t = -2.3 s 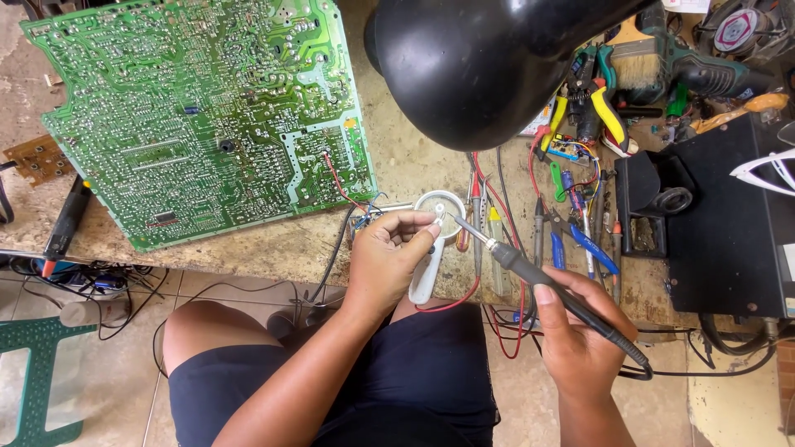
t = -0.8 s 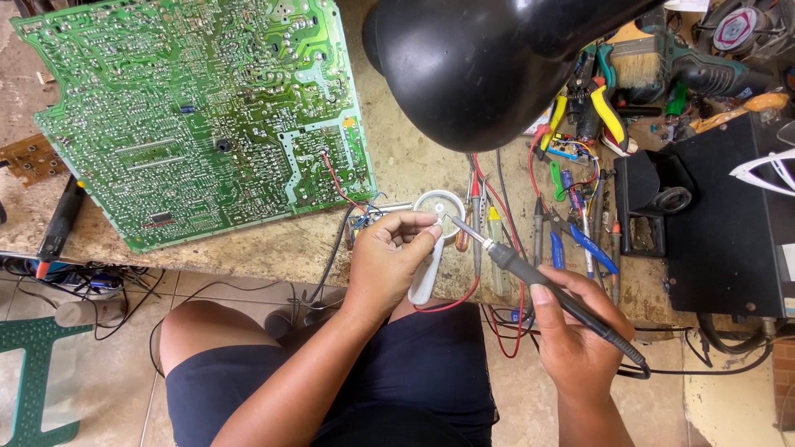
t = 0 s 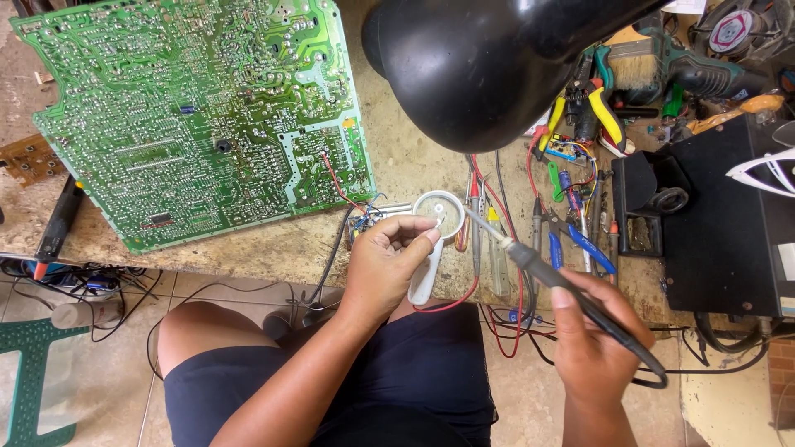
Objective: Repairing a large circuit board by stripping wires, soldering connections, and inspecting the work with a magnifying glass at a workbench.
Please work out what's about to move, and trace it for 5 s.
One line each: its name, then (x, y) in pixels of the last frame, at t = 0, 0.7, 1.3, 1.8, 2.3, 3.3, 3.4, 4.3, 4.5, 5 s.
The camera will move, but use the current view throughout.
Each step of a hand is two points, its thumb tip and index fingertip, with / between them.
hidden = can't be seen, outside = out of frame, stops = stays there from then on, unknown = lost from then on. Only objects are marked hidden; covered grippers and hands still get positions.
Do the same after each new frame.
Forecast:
grey-handled soldering iron: (550, 277) (535, 285) (530, 283) (543, 285) (794, 378) (682, 278) (673, 273) (500, 168) (450, 127) (435, 145)
thin solder wire: (437, 222) (435, 222) (436, 222) (435, 223) (418, 242) (306, 309) (307, 312) (315, 302) (300, 301) (294, 301)
left hand: (435, 234)/(437, 225) (434, 232)/(432, 225) (436, 234)/(434, 226) (436, 235)/(434, 227) (415, 257)/(413, 246) (299, 254)/(306, 243) (299, 254)/(304, 241) (290, 212)/(296, 197) (286, 172)/(284, 176) (294, 146)/(292, 151)
right hand: (559, 296)/(562, 280) (536, 301)/(545, 280) (531, 297)/(540, 276) (547, 303)/(555, 282) (776, 385)/(790, 380) (694, 309)/(706, 291) (675, 296)/(696, 283) (500, 179)/(486, 162) (474, 141)/(478, 109) (442, 152)/(436, 137)

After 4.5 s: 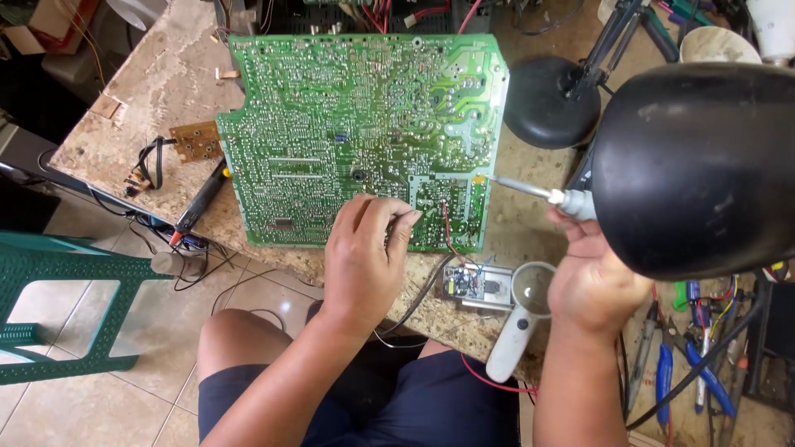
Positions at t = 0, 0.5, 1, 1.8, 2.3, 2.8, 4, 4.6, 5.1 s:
grey-handled soldering iron: (584, 206) (562, 222) (532, 225) (531, 224) (526, 224) (524, 225) outside outside outside
left hand: (410, 215)/(407, 217) (424, 191)/(420, 195) (426, 190)/(423, 190) (427, 181)/(422, 192) (425, 183)/(422, 192) (425, 180)/(421, 192) (401, 274)/(398, 266) (391, 276)/(388, 262) (379, 277)/(384, 260)
right hand: (610, 229)/(622, 196) (569, 231)/(565, 213) (544, 227)/(541, 220) (542, 229)/(544, 220) (537, 230)/(540, 222) (534, 230)/(538, 222) outside outside (771, 403)/outside

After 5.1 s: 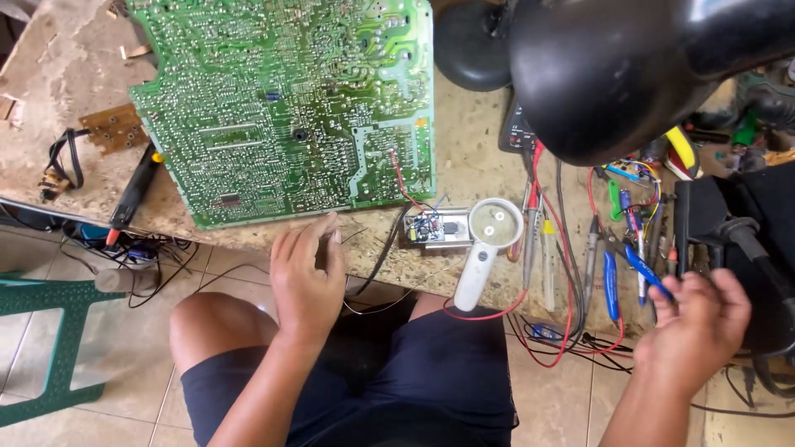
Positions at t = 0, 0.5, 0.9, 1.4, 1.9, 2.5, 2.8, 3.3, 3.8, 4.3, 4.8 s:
white magnifying glass: (486, 248) (489, 249) (514, 250) (363, 171) (368, 196) (366, 194) (364, 193) (364, 194) (376, 203) (381, 210) (380, 209)
left hand: (337, 238)/(338, 220) (490, 284)/(473, 247) (470, 262)/(479, 248) (325, 213)/(317, 190) (346, 242)/(310, 226) (353, 243)/(311, 231) (352, 241)/(312, 232) (353, 243)/(309, 233) (359, 255)/(316, 248) stops
right hand: (691, 282)/(714, 272) (526, 267)/(534, 255) (522, 260)/(533, 247) (528, 246)/(533, 233) (532, 248)/(538, 238) stops

